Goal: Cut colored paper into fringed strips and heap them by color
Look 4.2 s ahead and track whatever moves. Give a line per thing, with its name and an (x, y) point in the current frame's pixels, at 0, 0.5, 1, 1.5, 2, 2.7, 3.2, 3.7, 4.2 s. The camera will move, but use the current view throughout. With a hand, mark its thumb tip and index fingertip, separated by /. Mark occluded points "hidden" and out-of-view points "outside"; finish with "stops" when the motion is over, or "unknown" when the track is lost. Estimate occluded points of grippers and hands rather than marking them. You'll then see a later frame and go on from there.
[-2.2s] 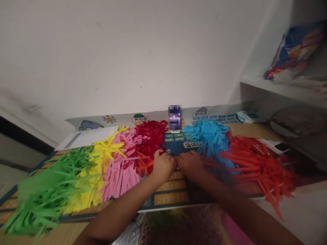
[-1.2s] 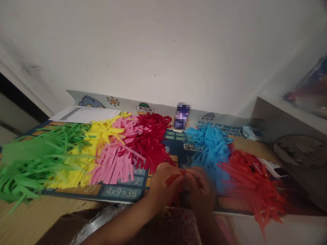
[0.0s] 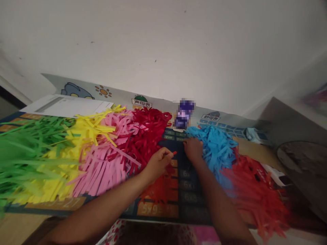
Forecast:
orange-red fringed paper tassel: (162, 181) (161, 183) (159, 187) (160, 178) (162, 182) (164, 182) (165, 183) (168, 182) (171, 187)
left hand: (175, 154)/(172, 158) (176, 158)/(178, 160) (176, 162)/(177, 163) (178, 168)/(178, 163) (181, 162)/(176, 160) (182, 162)/(178, 161) (180, 164)/(179, 163) (180, 166)/(181, 165) (187, 172)/(183, 168)
right hand: (185, 142)/(184, 143) (182, 158)/(179, 159) (180, 162)/(178, 162) (180, 163)/(178, 164) (181, 163)/(178, 160) (181, 164)/(178, 162) (183, 164)/(179, 164) (200, 164)/(198, 157) (283, 188)/(287, 194)

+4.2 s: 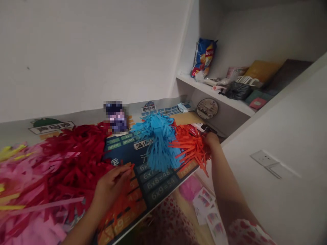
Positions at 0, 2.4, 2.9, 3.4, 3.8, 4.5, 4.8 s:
thin white string: hidden (196, 149) (195, 169) stops
right hand: (202, 135)/(205, 137) (203, 117)/(203, 118) (157, 133)/(159, 134) (161, 132)/(161, 133) (162, 131)/(161, 132) (160, 132)/(159, 133) (158, 132)/(159, 134)

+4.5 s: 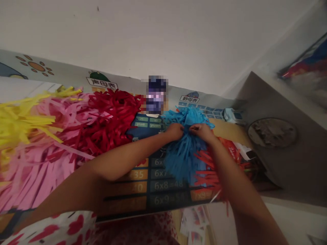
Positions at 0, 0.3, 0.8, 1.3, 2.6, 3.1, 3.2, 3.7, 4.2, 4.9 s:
blue fringed paper tassel: (188, 135) (187, 134) (191, 135) (203, 131) (133, 171) (141, 162) (165, 166) (162, 181) (123, 182) (133, 184)
left hand: (182, 133)/(184, 131) (182, 132)/(184, 132) (189, 126)/(187, 130) (197, 137)/(194, 135) (91, 161)/(101, 154) (113, 175)/(120, 169) (138, 173)/(144, 168) (158, 185)/(160, 179) (92, 185)/(109, 176) (118, 199)/(122, 195)
right hand: (190, 130)/(189, 131) (188, 130)/(188, 131) (192, 129)/(192, 132) (215, 124)/(215, 125) (83, 212)/(75, 193) unknown

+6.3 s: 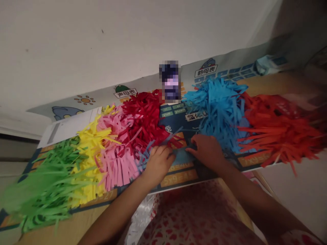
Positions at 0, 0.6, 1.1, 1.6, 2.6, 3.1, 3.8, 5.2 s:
blue fringed paper tassel: (181, 157) (181, 157) (179, 154) (175, 154) stops
left hand: (173, 158)/(175, 156) (175, 168)/(176, 160) (174, 163)/(173, 161) (165, 158)/(166, 160) (164, 154)/(163, 154) (173, 161)/(170, 156) (163, 155)/(163, 156) (164, 153)/(167, 151)
right hand: (189, 147)/(192, 144) (191, 162)/(193, 163) (186, 158)/(187, 156) (187, 154)/(187, 152) (185, 149)/(190, 150) (184, 152)/(187, 153) (186, 149)/(189, 148) (187, 149)/(188, 149)

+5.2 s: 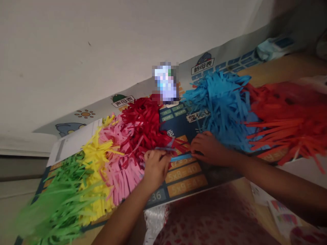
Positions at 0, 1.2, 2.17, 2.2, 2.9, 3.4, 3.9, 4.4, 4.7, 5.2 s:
blue fringed paper tassel: (180, 157) (180, 157) (176, 150) (176, 149) (188, 193) (182, 192) (171, 173) (173, 173) (173, 172) (172, 175)
left hand: (168, 159)/(171, 157) (169, 159)/(169, 159) (178, 160)/(178, 162) (178, 159)/(178, 162) (180, 172)/(186, 161) (182, 154)/(187, 149) (164, 141)/(169, 145) (167, 140)/(172, 147) (169, 141)/(172, 146) (171, 143)/(176, 140)
right hand: (192, 153)/(193, 152) (191, 151)/(193, 151) (180, 156)/(182, 157) (180, 155)/(182, 156) (192, 181)/(177, 172) (186, 153)/(184, 151) (169, 91)/(174, 77) (181, 93)/(183, 96) (178, 105)/(182, 105) (181, 139)/(180, 136)

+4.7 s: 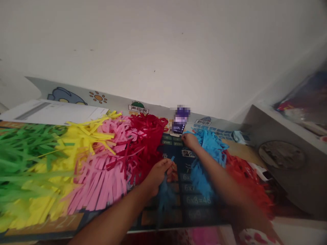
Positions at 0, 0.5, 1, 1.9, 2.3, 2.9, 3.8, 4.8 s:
blue fringed paper tassel: (166, 192) (161, 196) (161, 199) (163, 198) (162, 196) (167, 195) (165, 206) (171, 186)
left hand: (175, 161)/(173, 167) (174, 164)/(177, 164) (176, 168)/(178, 170) (176, 169)/(178, 169) (178, 173)/(178, 170) (182, 169)/(176, 168) (177, 168)/(179, 169) (179, 169)/(173, 163)
right hand: (180, 137)/(182, 139) (182, 165)/(181, 162) (180, 169)/(181, 160) (180, 169)/(179, 167) (180, 169)/(178, 172) (180, 168)/(176, 167) (181, 168)/(178, 170) (179, 166)/(179, 162)

